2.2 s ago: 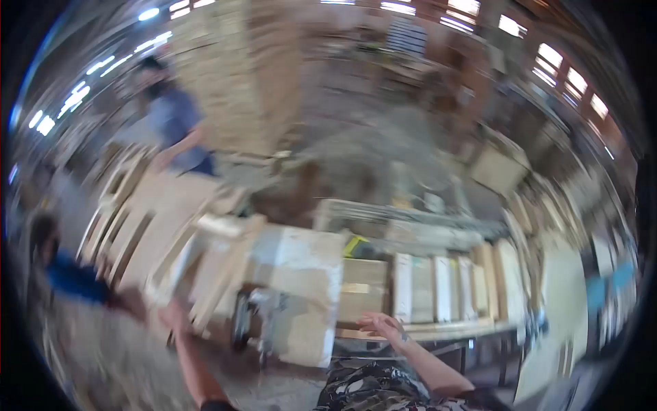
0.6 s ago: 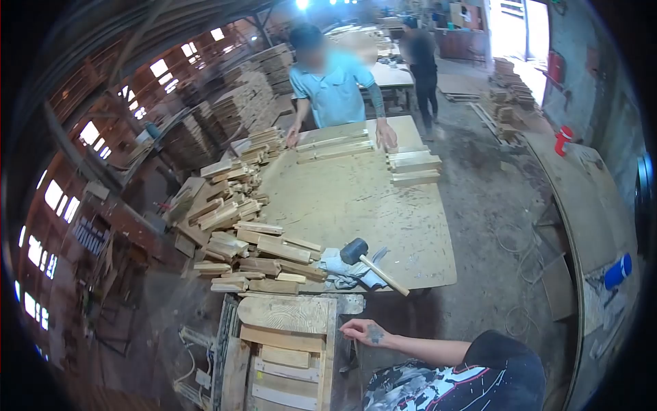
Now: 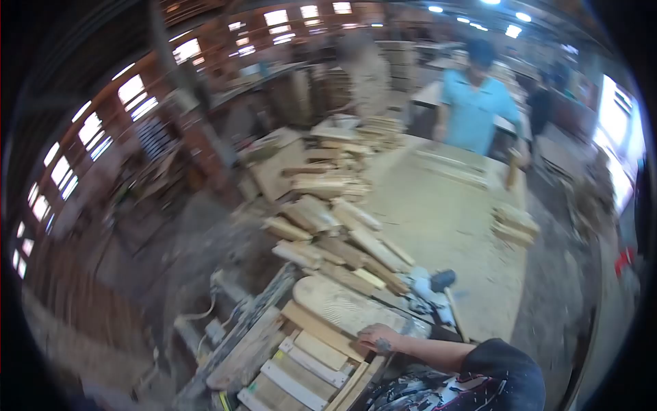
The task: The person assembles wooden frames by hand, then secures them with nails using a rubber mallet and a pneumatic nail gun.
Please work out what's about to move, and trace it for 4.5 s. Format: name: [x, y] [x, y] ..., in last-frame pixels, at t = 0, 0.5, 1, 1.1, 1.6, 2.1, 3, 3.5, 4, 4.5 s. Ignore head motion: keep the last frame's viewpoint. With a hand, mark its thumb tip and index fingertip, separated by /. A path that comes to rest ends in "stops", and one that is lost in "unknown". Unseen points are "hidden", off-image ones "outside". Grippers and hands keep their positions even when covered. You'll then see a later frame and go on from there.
left hand: [277, 407]/[273, 410] outside outside outside outside stops
right hand: [362, 346]/[360, 342] [352, 352]/[343, 346] [355, 347]/[352, 340] [358, 340]/[355, 336] [348, 356]/[346, 352] [352, 346]/[351, 344] [352, 348]/[353, 345] [257, 339]/[242, 321] unknown

